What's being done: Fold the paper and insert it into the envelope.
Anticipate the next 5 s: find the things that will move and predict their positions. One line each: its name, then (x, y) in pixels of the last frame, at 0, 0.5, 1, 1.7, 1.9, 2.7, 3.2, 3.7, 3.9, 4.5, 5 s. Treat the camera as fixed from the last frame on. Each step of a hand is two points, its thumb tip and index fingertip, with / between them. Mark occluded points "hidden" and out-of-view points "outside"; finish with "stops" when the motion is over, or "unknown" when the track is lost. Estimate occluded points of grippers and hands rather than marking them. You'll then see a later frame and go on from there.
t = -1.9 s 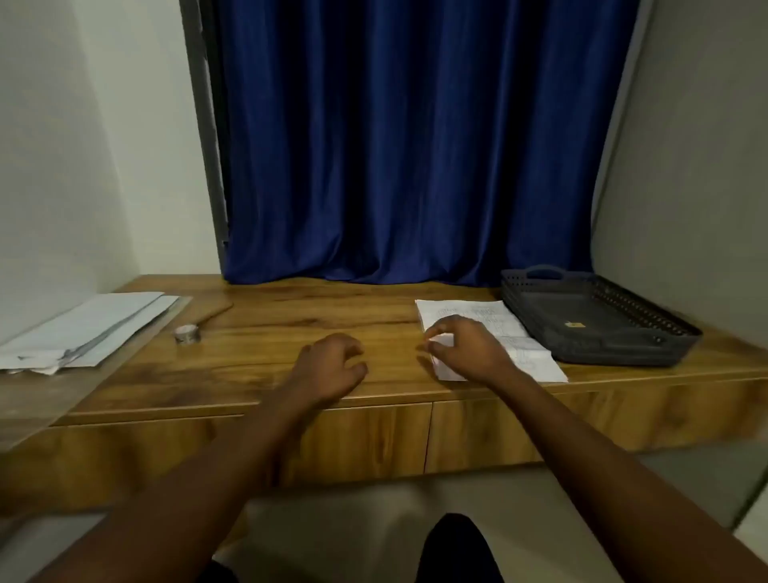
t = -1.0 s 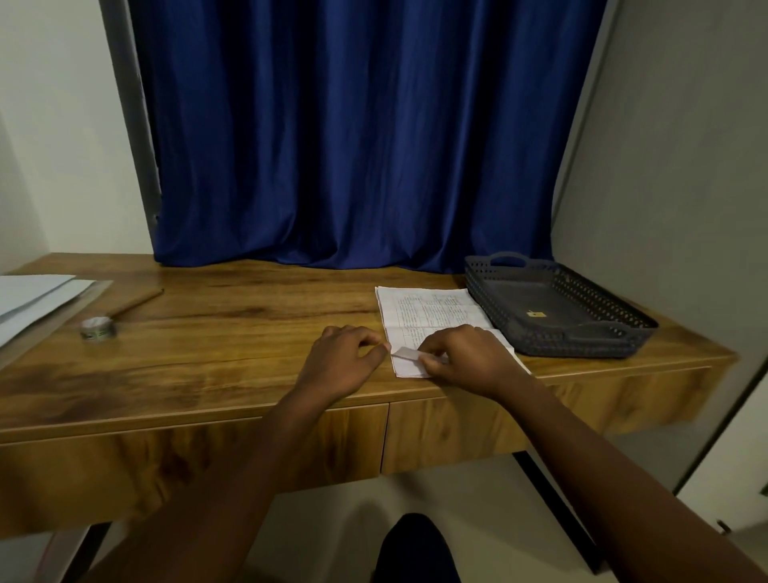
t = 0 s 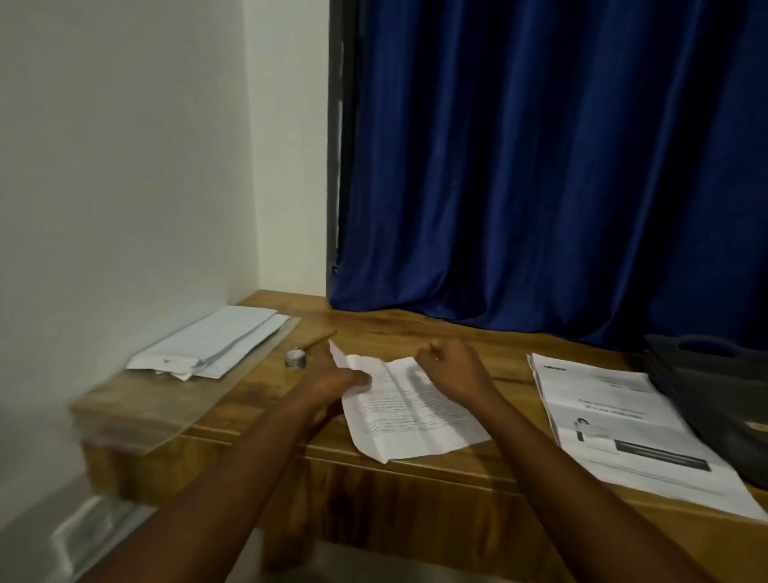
handwritten sheet of paper: (406, 409) (414, 421) (408, 414) (410, 415) (410, 417) (389, 418) (403, 402) (410, 395) (412, 372) (415, 393) (411, 379)
left hand: (373, 380)/(337, 343) (408, 380)/(400, 349) (381, 394)/(370, 369) (392, 408)/(376, 375) (389, 409)/(372, 376) (333, 458)/(345, 413) (374, 447)/(371, 420) (354, 435)/(349, 381) (359, 368)/(364, 363) (381, 381)/(365, 345) (404, 405)/(399, 374)
right hand: (419, 351)/(425, 370) (418, 366)/(416, 359) (438, 384)/(451, 366) (440, 381)/(452, 363) (440, 380)/(452, 363) (449, 365)/(446, 358) (407, 488)/(394, 425) (458, 414)/(452, 420) (460, 378)/(453, 376) (453, 364)/(470, 343) (397, 384)/(387, 363)

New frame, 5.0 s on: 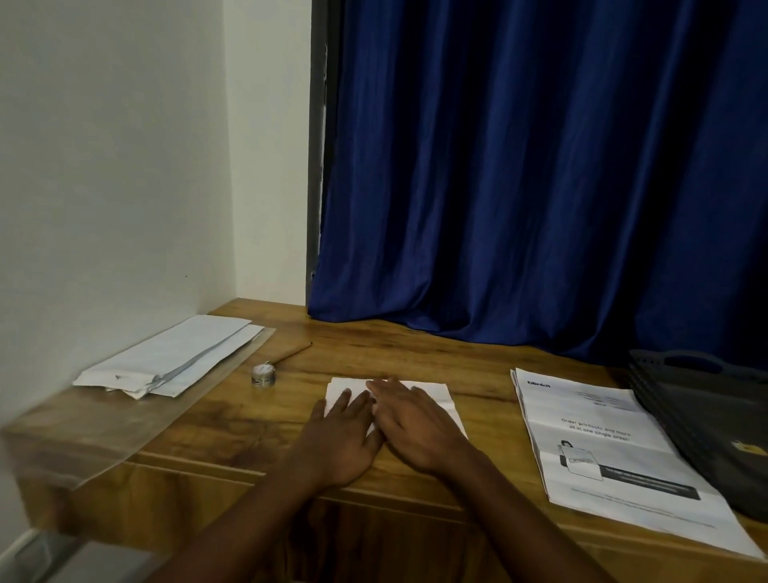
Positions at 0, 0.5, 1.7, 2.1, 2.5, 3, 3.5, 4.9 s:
handwritten sheet of paper: (394, 397) (388, 412) (388, 411) (395, 437) (396, 461) (388, 429) (387, 439) (375, 466)
left hand: (386, 425)/(382, 391) (385, 432)/(375, 395) (380, 463)/(380, 407) (365, 521)/(376, 444) (335, 493)/(351, 473) (345, 418)/(330, 375) (366, 418)/(366, 377) (349, 432)/(339, 385)
right hand: (378, 403)/(369, 379) (405, 397)/(415, 376) (396, 437)/(395, 399) (413, 498)/(407, 444) (439, 513)/(427, 480) (437, 436)/(459, 386) (416, 416)/(423, 375) (397, 526)/(403, 454)

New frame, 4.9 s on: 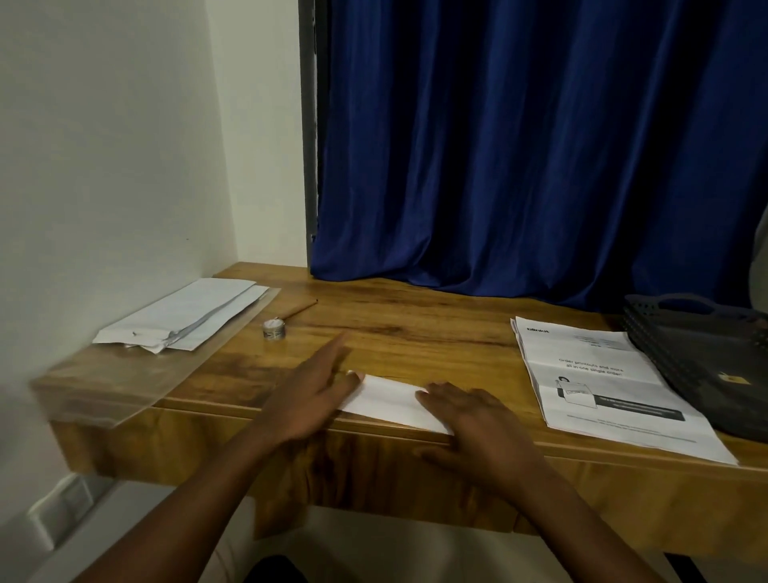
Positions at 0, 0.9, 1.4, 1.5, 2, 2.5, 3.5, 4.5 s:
handwritten sheet of paper: (391, 403) (387, 343) (394, 364) (394, 363) (394, 365) (393, 365) (494, 392) (482, 410)
white envelope: (178, 309) (178, 309) (178, 309) (178, 309) (212, 287) (198, 205) (439, 336) (386, 325)
left hand: (366, 373)/(353, 333) (356, 349)/(355, 336) (275, 288)/(279, 289) (243, 286)/(237, 282) (212, 317)/(183, 309) (156, 207)/(159, 228) (445, 372)/(444, 387) (468, 391)/(467, 315)
right hand: (414, 452)/(416, 392) (379, 319)/(384, 330) (394, 333)/(396, 324) (394, 330)/(395, 322) (393, 328)/(392, 324) (394, 327)/(395, 322) (495, 329)/(488, 346) (466, 350)/(464, 352)

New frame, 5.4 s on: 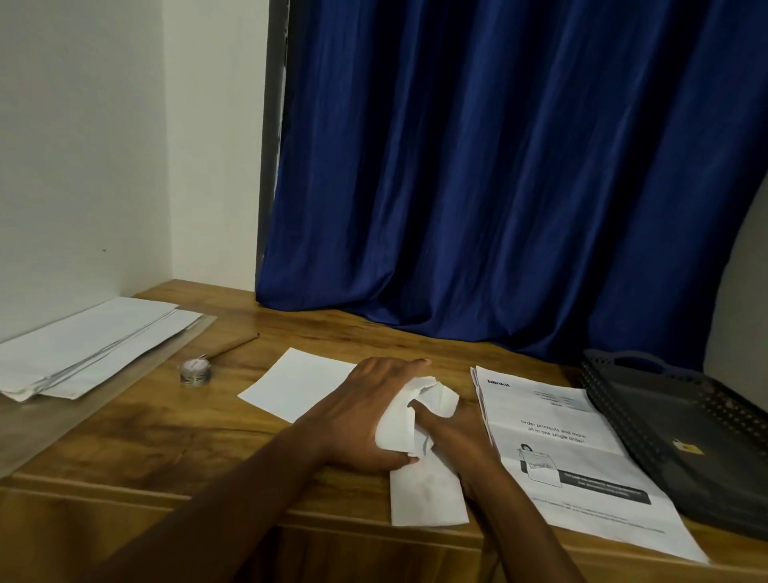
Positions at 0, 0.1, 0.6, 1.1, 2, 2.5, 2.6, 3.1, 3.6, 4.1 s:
handwritten sheet of paper: (427, 483) (428, 485) (440, 443) (510, 436) (456, 426) (468, 414) (468, 415) hidden hidden hidden
white envelope: (330, 392) (327, 394) (312, 389) (303, 387) (315, 381) (310, 383) (311, 383) (318, 383) (322, 382) (328, 398)
left hand: (420, 461)/(432, 361) (418, 460)/(428, 360) (419, 446)/(419, 356) (418, 442)/(414, 352) (417, 444)/(421, 364) (414, 439)/(416, 359) (414, 440)/(417, 361) (417, 442)/(419, 362) (424, 442)/(418, 357) (403, 416)/(408, 386)
right hand: (408, 398)/(427, 397) (405, 402)/(419, 402) (449, 385)/(444, 392) (488, 402)/(486, 390) (423, 388)/(449, 357) (496, 407)/(515, 399) (504, 422)/(513, 434) (419, 404)/(415, 408) (423, 397)/(411, 398) (440, 416)/(431, 418)

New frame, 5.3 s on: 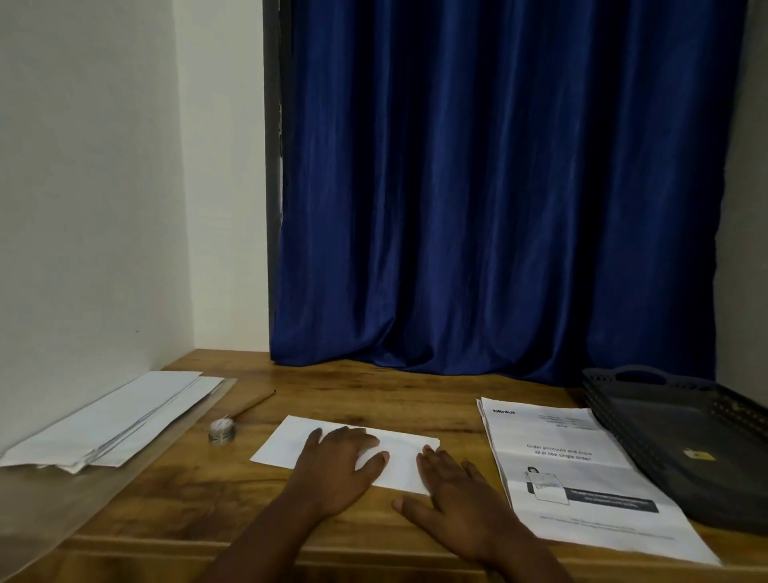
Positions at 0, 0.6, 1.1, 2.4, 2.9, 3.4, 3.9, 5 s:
white envelope: (346, 450) (340, 531) (352, 427) (347, 446) (314, 449) (306, 450) stops
small roll of clear tape: (222, 430) (222, 430) hidden (216, 420) (340, 388) (363, 406) (354, 398) (357, 405)
left hand: (388, 453)/(379, 436) (247, 564)/(273, 510) (279, 411)/(272, 398) (234, 418)/(216, 402) (352, 404)/(333, 367) (367, 422)/(359, 387) (370, 411)/(356, 384) (364, 420)/(357, 383)
right hand: (399, 496)/(416, 448) (447, 569)/(429, 518) (436, 393)/(433, 418) (414, 422)/(416, 424) (376, 440)/(375, 431) (371, 411)/(373, 401) (366, 404)/(362, 396) (384, 398)/(380, 401)

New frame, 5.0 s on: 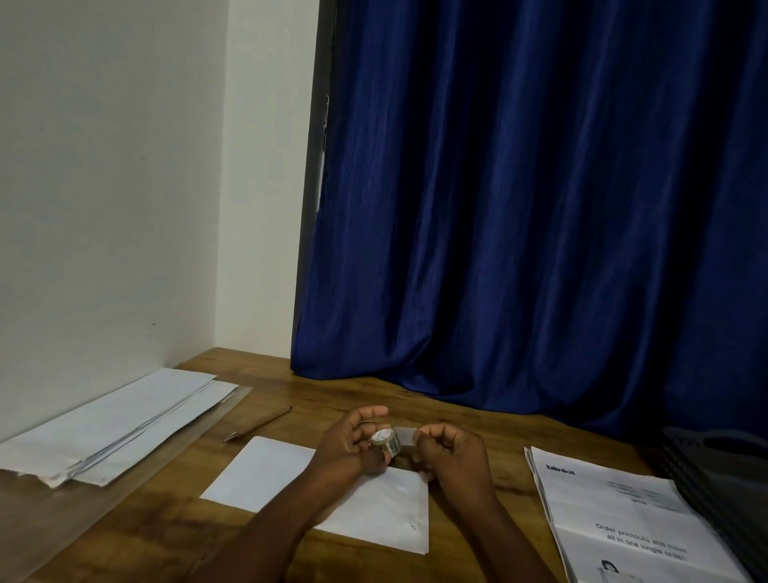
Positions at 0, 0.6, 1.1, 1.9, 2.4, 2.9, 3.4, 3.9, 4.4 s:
white envelope: (314, 493) (314, 493) (314, 493) (314, 493) (314, 493) (314, 493) (293, 514) (279, 521) (275, 521)
small roll of clear tape: (384, 442) (386, 442) (388, 445) (356, 416) (336, 433) (329, 430) (320, 438) stops
piece of clear tape: (406, 436) (410, 433) (407, 437) (420, 436) (417, 440) (420, 439) (413, 453) hidden hidden
left hand: (391, 462)/(386, 414) (393, 461)/(387, 412) (398, 465)/(390, 411) (366, 431)/(361, 394) (342, 421)/(327, 404) (349, 427)/(324, 394) (394, 511)/(384, 478) (378, 494)/(374, 453) (377, 496)/(375, 463)
right hand: (416, 437)/(412, 440) (419, 432)/(413, 436) (409, 435)/(405, 437) (422, 428)/(421, 436) (418, 433)/(419, 441) (420, 432)/(420, 442) (416, 449)/(411, 452) (386, 480)/(385, 491) (382, 485)/(379, 498)

